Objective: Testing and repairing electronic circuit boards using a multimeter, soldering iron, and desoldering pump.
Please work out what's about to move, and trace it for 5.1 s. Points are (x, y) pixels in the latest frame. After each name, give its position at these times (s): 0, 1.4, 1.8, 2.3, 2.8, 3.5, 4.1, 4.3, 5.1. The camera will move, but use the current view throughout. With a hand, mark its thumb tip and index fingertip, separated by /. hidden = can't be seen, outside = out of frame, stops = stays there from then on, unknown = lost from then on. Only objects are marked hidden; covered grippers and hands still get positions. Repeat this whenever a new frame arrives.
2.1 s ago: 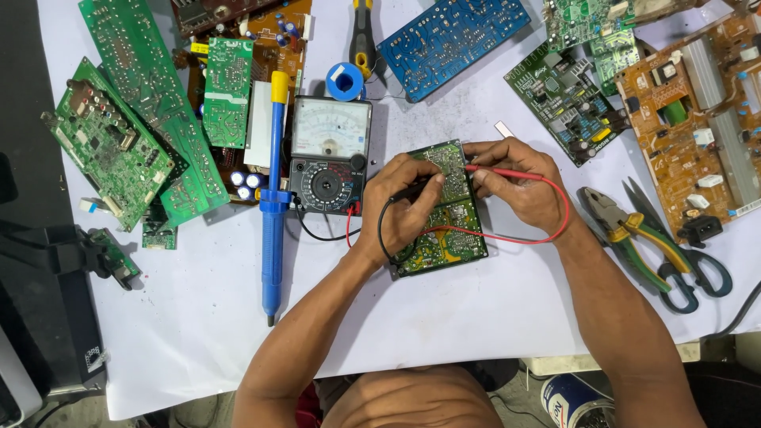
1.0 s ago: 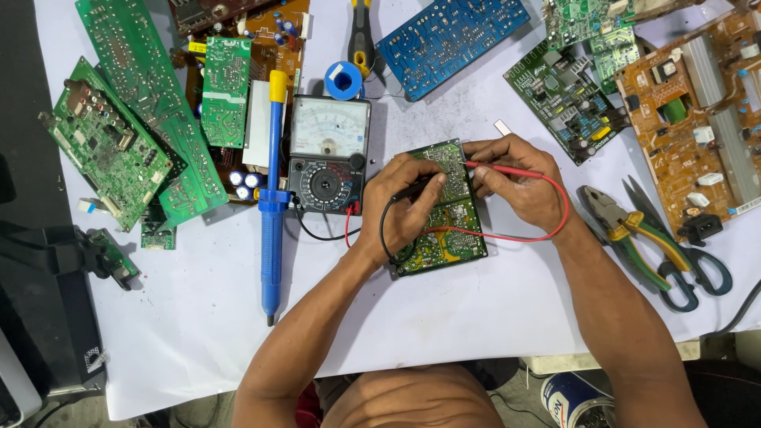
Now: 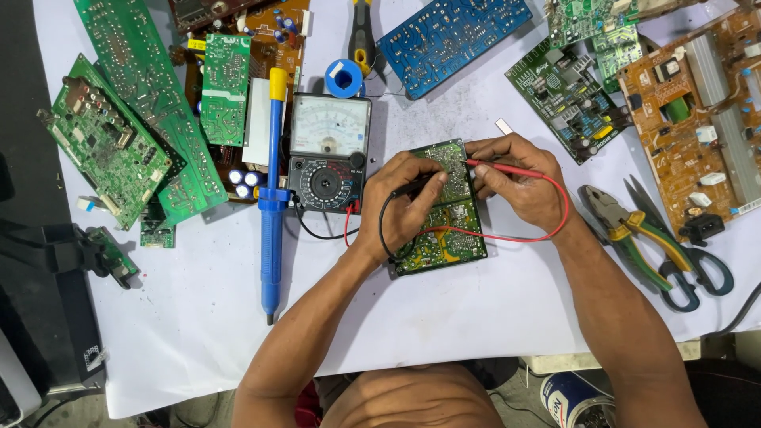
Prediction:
left hand: (445, 171)/(442, 168) (445, 175)/(444, 173) (446, 178)/(445, 173) (442, 175)/(442, 170) (442, 170)/(441, 163) (439, 161)/(439, 153) stops

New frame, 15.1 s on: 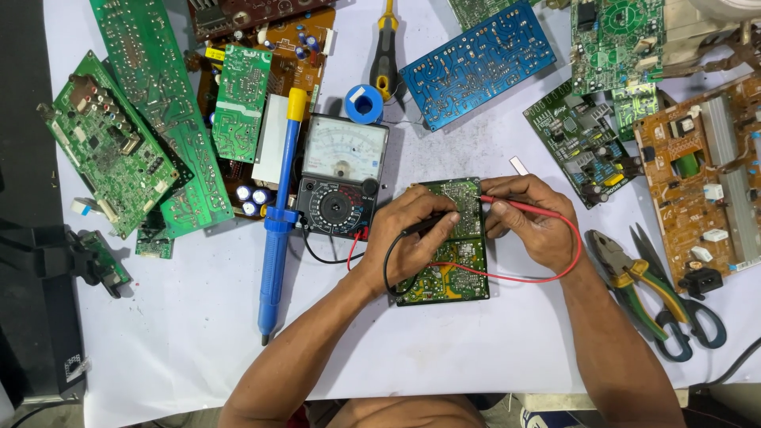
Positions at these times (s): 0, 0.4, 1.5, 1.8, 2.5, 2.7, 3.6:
right hand: (495, 203)/(493, 195) (495, 203)/(491, 197) (496, 204)/(492, 198) (495, 202)/(493, 196) (492, 208)/(491, 200) (491, 205)/(490, 199) (492, 218)/(488, 207)

